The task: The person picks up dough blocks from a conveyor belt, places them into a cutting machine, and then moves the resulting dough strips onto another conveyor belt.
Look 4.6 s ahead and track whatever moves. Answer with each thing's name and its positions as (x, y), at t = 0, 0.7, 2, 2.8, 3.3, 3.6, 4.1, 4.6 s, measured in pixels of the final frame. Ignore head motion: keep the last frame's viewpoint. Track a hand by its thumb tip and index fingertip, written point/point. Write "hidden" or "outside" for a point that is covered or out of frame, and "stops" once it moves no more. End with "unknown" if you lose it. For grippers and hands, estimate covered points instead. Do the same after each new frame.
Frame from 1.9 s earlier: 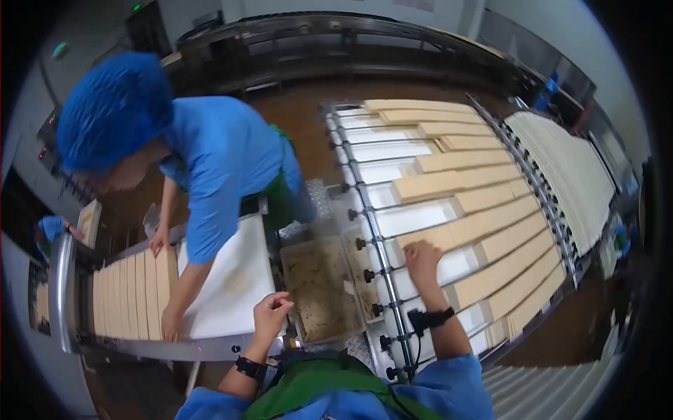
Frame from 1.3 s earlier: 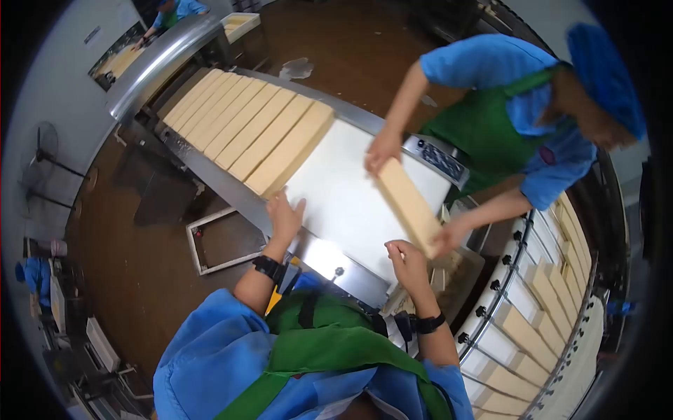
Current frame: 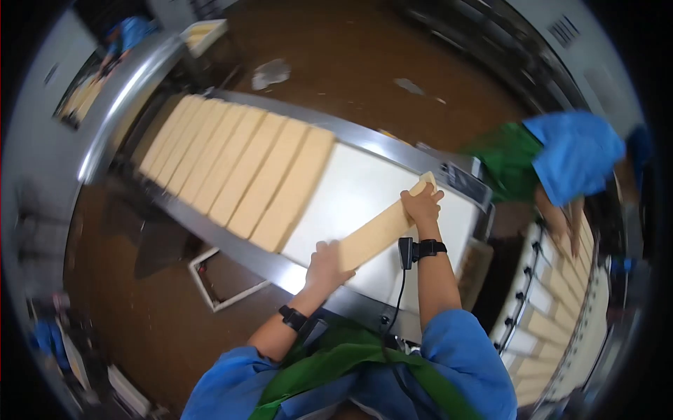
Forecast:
long beige dough block: (384, 228) (539, 319) (555, 333) hidden hidden hidden hidden hidden
long beige dough block: (269, 178) (269, 178) (269, 178) (303, 187) (317, 185) (314, 190) (351, 218) (444, 278)
left hand: (353, 275)/(334, 244) (497, 316)/(517, 296) (499, 308)/(504, 299) (322, 253)/(294, 242) (306, 242)/(275, 225) (306, 243)/(275, 226) (328, 259)/(306, 233) (413, 299)/(408, 272)
right hand: (403, 195)/(429, 185) (544, 308)/(547, 318) (522, 325)/(525, 321) (428, 293)/(426, 286) (363, 205)/(375, 186) (323, 156)/(336, 137) (372, 180)/(397, 165) (483, 261)/(500, 264)

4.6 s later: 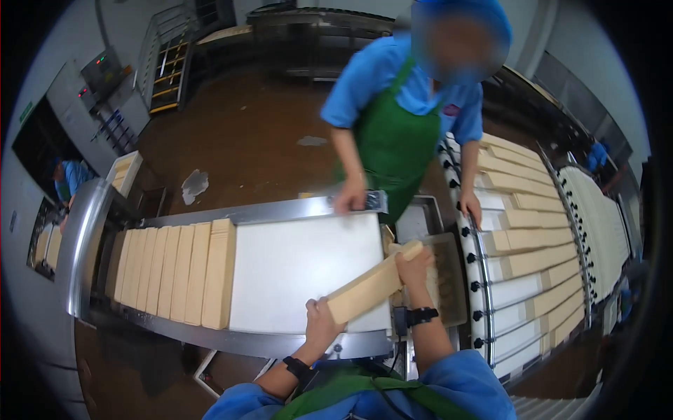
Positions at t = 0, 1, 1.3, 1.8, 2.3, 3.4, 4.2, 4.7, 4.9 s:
long beige dough block: (370, 289) (521, 291) (536, 285) (540, 281) (534, 261) hidden hidden hidden hidden
long beige dough block: (198, 273) (198, 273) (198, 273) (198, 273) (198, 273) (230, 270) (325, 279) (486, 316) (515, 353)
small beige dough offcut: hidden hidden (508, 290) (472, 292) hidden hidden hidden hidden hidden
left hand: (345, 319)/(326, 299) (499, 309)/(507, 286) (505, 293)/(512, 279) (463, 299)/(468, 282) (342, 318)/(339, 304) (240, 310)/(211, 306) (314, 329)/(293, 310) (440, 338)/(456, 310) (475, 372)/(498, 357)
right hand: (399, 255)/(423, 247) (535, 279)/(540, 285) (537, 282)/(546, 283) (507, 274)/(517, 262) (490, 245)/(495, 240) (227, 243)/(229, 225) (338, 244)/(364, 228) (514, 304)/(528, 309) (536, 340)/(540, 346)

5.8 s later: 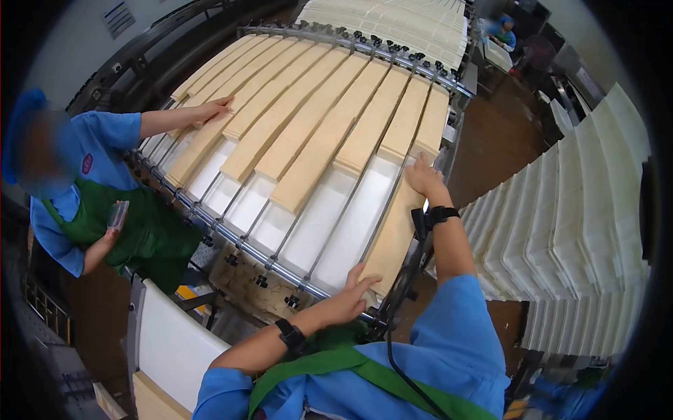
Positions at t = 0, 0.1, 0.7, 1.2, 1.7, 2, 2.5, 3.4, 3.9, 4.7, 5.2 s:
long beige dough block: (396, 231) (396, 229) (402, 212) stops
long beige dough block: (161, 399) (161, 399) (161, 399) (161, 399) (161, 399) (161, 399) (161, 399) (171, 384) (171, 379) (184, 341) (264, 297)
small beige dough offcut: hidden hidden (355, 270) (223, 306) hidden hidden hidden hidden hidden hidden hidden
left hand: (361, 302)/(381, 278) (362, 295)/(383, 272) (340, 280)/(359, 252) (221, 317)/(201, 300) (230, 349)/(231, 346) (228, 349)/(230, 345) (219, 345)/(223, 344) (196, 407)/(187, 418) (197, 401)/(186, 411) (202, 386)/(183, 383) (241, 353)/(215, 329)
right hand: (409, 167)/(419, 161) (411, 165)/(421, 159) (403, 166)/(422, 155) (266, 270)/(267, 239) (246, 274)/(259, 264) (252, 272)/(263, 262) (255, 268)/(263, 261) (205, 295)/(196, 279) (153, 368)/(142, 353) (156, 327)/(157, 300) (299, 232)/(333, 217)

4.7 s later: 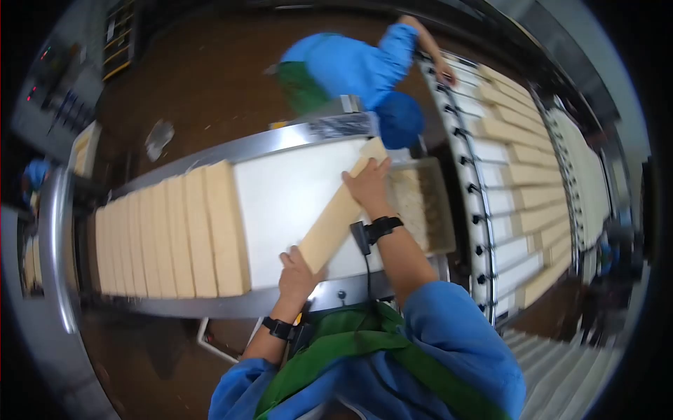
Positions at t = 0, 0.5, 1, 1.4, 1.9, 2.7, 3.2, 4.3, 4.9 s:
long beige dough block: (339, 212) (508, 266) (532, 276) (541, 268) (547, 261) hidden hidden hidden hidden
long beige dough block: (200, 233) (200, 233) (200, 233) (200, 233) (200, 233) (200, 233) (240, 218) (343, 206) (515, 255)
small beige dough offcut: hidden hidden hidden hidden (465, 241) (393, 261) (340, 271) stops
left hand: (323, 270)/(294, 247) (470, 286)/(489, 258) (504, 291)/(519, 284) (512, 280)/(525, 275) (480, 248)/(488, 226) (293, 276)/(286, 268) (260, 270)/(227, 275) (330, 273)/(300, 249) (489, 275)/(502, 245)
right hand: (345, 175)/(376, 161) (527, 251)/(533, 260) (541, 257)/(542, 263) (542, 254)/(548, 259) (527, 254)/(538, 250) (418, 269)/(411, 261) (295, 236)/(290, 220) (344, 174)/(371, 155) (529, 240)/(530, 247)

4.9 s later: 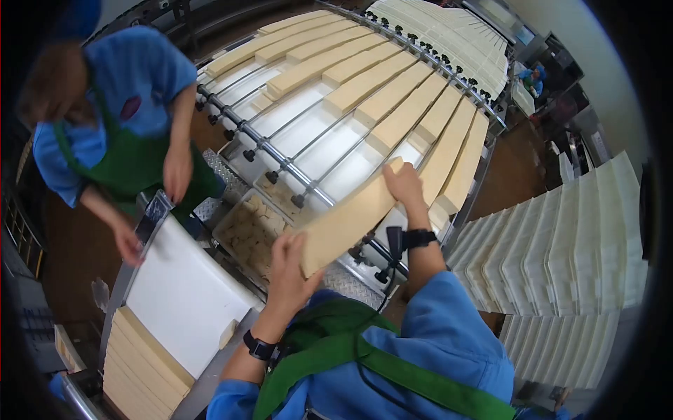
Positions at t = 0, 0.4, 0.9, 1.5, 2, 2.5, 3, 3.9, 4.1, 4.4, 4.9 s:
long beige dough block: (349, 218) (388, 188) (404, 168) (412, 147) (412, 147) hidden hidden hidden hidden hidden hidden
long beige dough block: (142, 359) (142, 359) (142, 359) (142, 359) (154, 347) (153, 341) (157, 343) (278, 225) (317, 201) (353, 173) (369, 160)
small beige dough offcut: hidden (350, 230) (376, 207) (265, 245) hidden hidden hidden hidden hidden hidden hidden
small beige dough offcut: hidden hidden hidden hidden hidden hidden hidden hidden (279, 239) (314, 204) (295, 227)
left hand: (320, 271)/(304, 234) (360, 240)/(352, 210) (371, 212)/(373, 187) (258, 265)/(243, 248) (190, 372)/(179, 387) (187, 367)/(171, 381) (188, 365)/(171, 377) (257, 281)/(223, 255) (296, 252)/(269, 217) (321, 213)/(308, 184) (281, 249)/(267, 225)
right hand: (385, 167)/(401, 167) (406, 143)/(412, 147) (409, 142)/(425, 135) (343, 168)/(349, 146) (216, 263)/(211, 253) (146, 319)/(135, 300) (129, 328)/(121, 307) (314, 170)/(344, 157) (357, 160)/(372, 155) (358, 168)/(372, 152) (318, 202)/(340, 172)

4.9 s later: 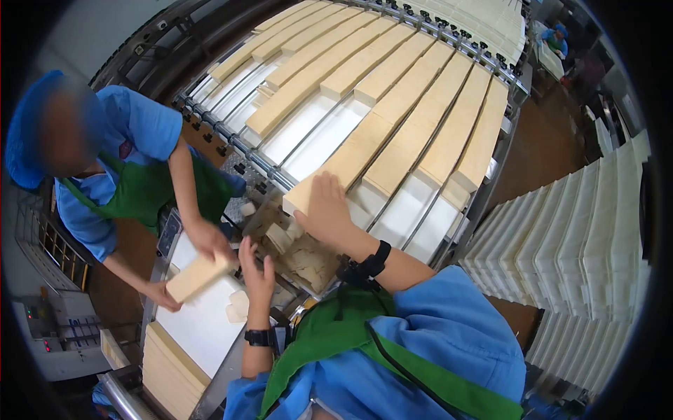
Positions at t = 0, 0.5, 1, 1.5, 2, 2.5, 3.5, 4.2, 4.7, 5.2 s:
long beige dough block: (345, 161) (370, 134) (370, 134) (370, 134) (370, 134) (370, 134) hidden hidden hidden hidden
long beige dough block: hidden (170, 365) (170, 365) (170, 365) (170, 365) (170, 365) (164, 363) (163, 359) (168, 338) (191, 279)
left hand: (266, 259)/(250, 238) (251, 306)/(232, 304) (263, 292)/(257, 285) (261, 293)/(257, 287) (262, 295)/(261, 291) (253, 305)/(252, 300) (208, 369)/(199, 381) (208, 367)/(196, 373) (206, 354)/(191, 356) (219, 311)/(192, 302)
right hand: (298, 211)/(320, 176) (313, 200)/(327, 176) (420, 203)/(434, 172) (415, 198)/(435, 166) (345, 196)/(354, 172) (292, 233)/(286, 198) (207, 293)/(197, 285) (156, 337)/(149, 322) (170, 294)/(168, 268) (221, 221)/(241, 195)

